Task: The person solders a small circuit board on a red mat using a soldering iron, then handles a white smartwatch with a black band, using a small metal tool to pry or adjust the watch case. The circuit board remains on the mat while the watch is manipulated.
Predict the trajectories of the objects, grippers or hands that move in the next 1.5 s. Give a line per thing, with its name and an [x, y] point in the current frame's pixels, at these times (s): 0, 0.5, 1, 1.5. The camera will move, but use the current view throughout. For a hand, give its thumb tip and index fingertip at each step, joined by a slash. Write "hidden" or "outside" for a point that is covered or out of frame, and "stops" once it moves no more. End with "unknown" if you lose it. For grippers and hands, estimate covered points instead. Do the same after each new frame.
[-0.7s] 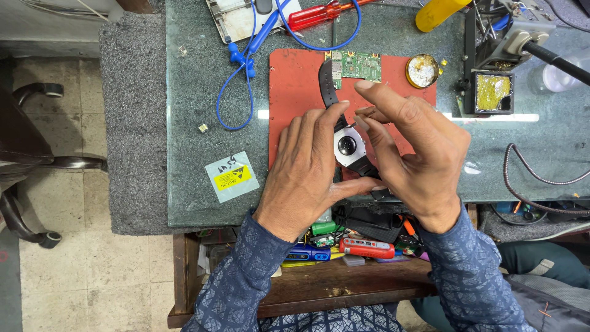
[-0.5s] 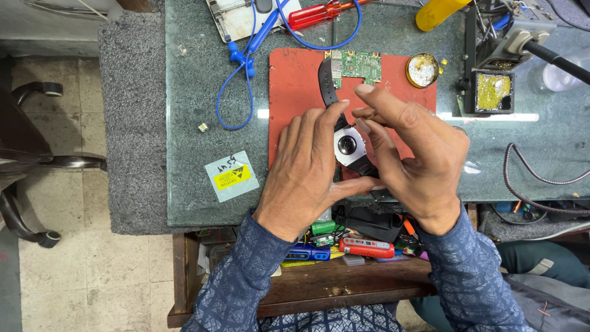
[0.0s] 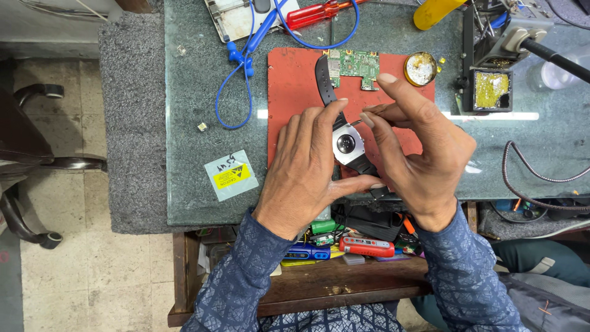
right hand: [374, 117]/[390, 82] [366, 118]/[382, 82] [360, 121]/[363, 95] [367, 129]/[364, 106]

